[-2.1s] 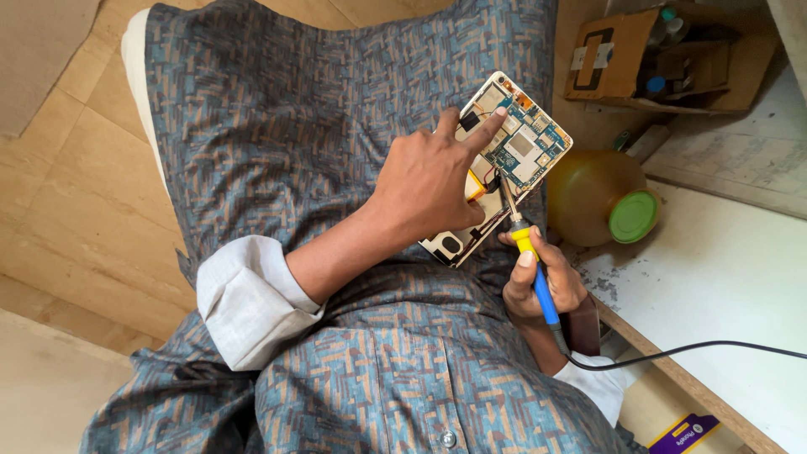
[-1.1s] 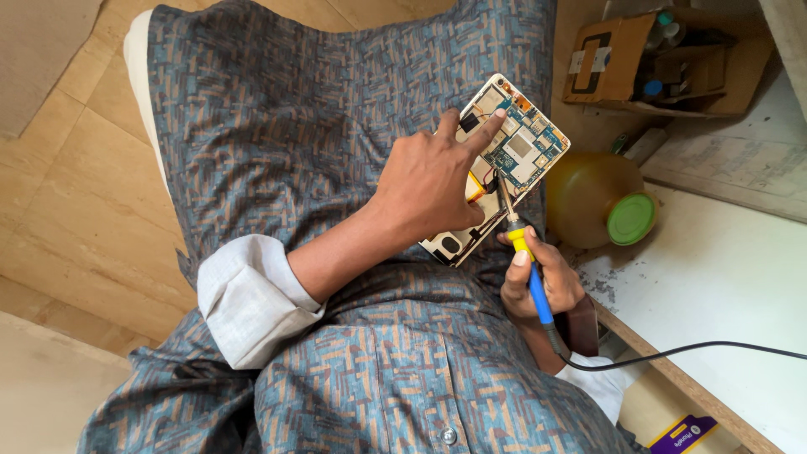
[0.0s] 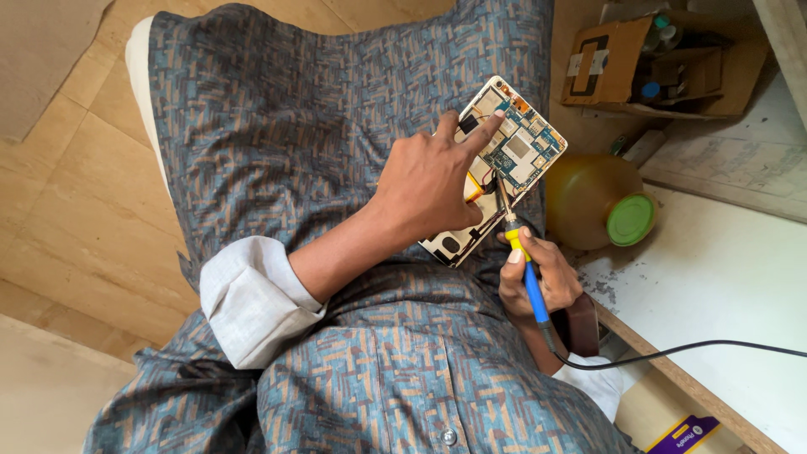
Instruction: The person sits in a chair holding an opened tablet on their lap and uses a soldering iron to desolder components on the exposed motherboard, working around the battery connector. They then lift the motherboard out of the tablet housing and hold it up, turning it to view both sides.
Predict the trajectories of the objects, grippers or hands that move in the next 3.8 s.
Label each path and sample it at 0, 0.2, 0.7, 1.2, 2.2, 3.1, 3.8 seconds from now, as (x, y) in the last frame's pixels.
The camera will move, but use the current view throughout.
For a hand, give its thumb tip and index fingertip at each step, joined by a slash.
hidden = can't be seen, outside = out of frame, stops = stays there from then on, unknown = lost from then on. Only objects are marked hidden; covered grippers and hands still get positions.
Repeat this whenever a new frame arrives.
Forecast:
blue and yellow soldering iron: (523, 261) (524, 260) (524, 260) (525, 260) (525, 260) (535, 265) (588, 250)
right hand: (518, 246)/(522, 229) (519, 245)/(523, 229) (520, 245)/(523, 228) (520, 244)/(523, 228) (519, 246)/(524, 228) (530, 259)/(543, 230) (566, 245)/(595, 216)

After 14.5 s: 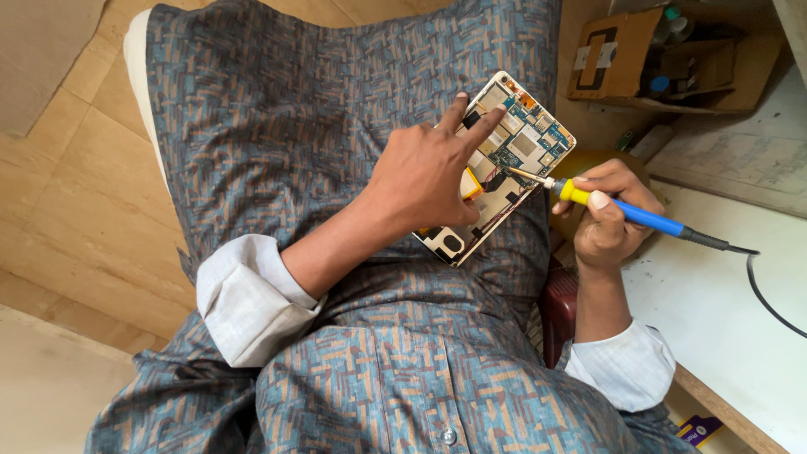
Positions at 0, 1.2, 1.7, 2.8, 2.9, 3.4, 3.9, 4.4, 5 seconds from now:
blue and yellow soldering iron: (603, 203) (585, 224) (580, 237) (553, 256) stops
left hand: (467, 210)/(499, 103) (472, 211)/(500, 110) (471, 213)/(501, 110) (465, 219)/(484, 132) stops
right hand: (602, 196)/(582, 187) (583, 214)/(571, 203) (585, 231)/(574, 211) (549, 244)/(547, 222) stops

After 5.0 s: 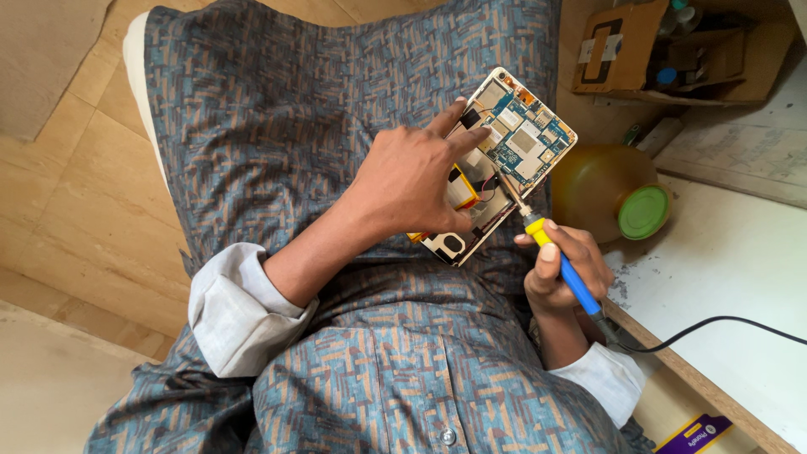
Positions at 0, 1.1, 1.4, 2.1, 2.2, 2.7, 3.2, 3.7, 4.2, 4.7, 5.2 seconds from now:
blue and yellow soldering iron: (555, 253) (555, 248) (555, 247) (556, 256) (554, 256) (552, 253) (551, 256) (581, 260) (563, 179) (553, 175) (548, 165)
opened white tablet: (490, 168) (491, 167) (490, 167) (489, 168) (489, 168) (491, 167) (491, 168) (491, 168) (488, 169) (471, 169) (473, 168)
yellow-edged silver battery: (458, 192) (457, 192) (457, 191) (456, 192) (456, 192) (456, 192) (456, 192) (456, 192) (452, 192) (409, 156) (403, 148)
right hand: (552, 243)/(548, 220) (552, 239)/(548, 216) (552, 237)/(548, 215) (553, 242)/(551, 222) (553, 242)/(549, 222) (550, 240)/(548, 221) (550, 243)/(545, 222) (572, 264)/(587, 228) (506, 179)/(547, 166) (502, 178)/(540, 159) (499, 173)/(536, 151)

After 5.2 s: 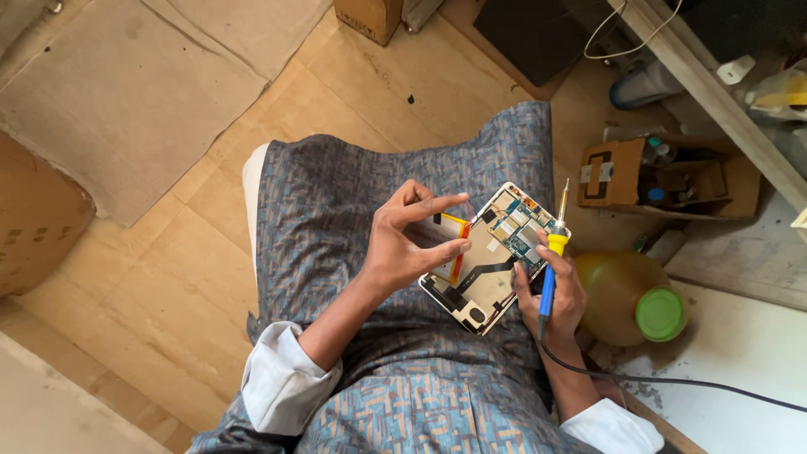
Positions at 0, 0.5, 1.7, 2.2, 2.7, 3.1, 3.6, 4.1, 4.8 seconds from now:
blue and yellow soldering iron: (554, 257) (551, 253) (570, 235) (586, 228) (585, 221) (547, 238) (588, 272) (621, 323) (579, 299)
opened white tablet: (494, 259) (490, 255) (523, 224) (536, 218) (515, 225) (487, 242) (487, 240) (503, 242) (513, 240)
yellow-edged silver battery: (443, 238) (433, 227) hidden hidden outside hidden hidden hidden hidden
left hand: (466, 246)/(461, 196) (458, 217)/(448, 191) unknown
right hand: (515, 264)/(542, 246) (515, 259)/(542, 241) (518, 223)/(558, 197) (509, 210)/(564, 180) (500, 210)/(564, 179) (504, 238)/(537, 215) (569, 276)/(576, 258) (619, 326)/(630, 295) (573, 305)/(577, 280)

